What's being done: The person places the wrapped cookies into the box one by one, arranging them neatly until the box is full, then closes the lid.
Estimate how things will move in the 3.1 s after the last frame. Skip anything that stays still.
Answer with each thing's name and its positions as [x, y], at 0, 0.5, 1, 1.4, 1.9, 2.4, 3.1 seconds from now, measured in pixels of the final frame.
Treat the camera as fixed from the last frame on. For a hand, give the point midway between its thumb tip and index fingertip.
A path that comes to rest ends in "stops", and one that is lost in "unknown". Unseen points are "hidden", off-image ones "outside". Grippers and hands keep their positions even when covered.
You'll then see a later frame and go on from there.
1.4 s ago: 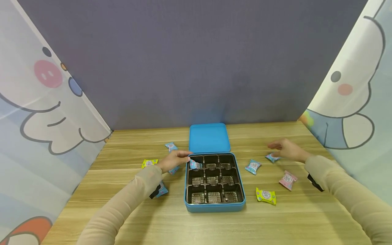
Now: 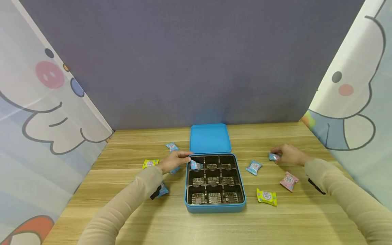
light blue wrapped cookie: [274, 157] [274, 157] [274, 157] [272, 157] [272, 154] [271, 149] [266, 145]
right hand: [276, 159] [275, 159] [275, 159] [275, 159] [274, 157] [272, 152] [268, 146]

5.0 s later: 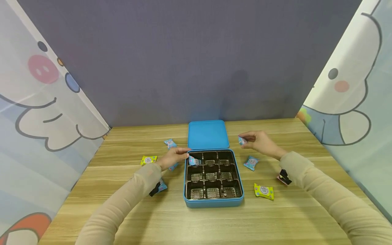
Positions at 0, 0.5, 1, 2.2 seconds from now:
light blue wrapped cookie: [242, 141] [235, 142] [227, 142] [215, 149]
right hand: [241, 142] [234, 144] [225, 143] [213, 151]

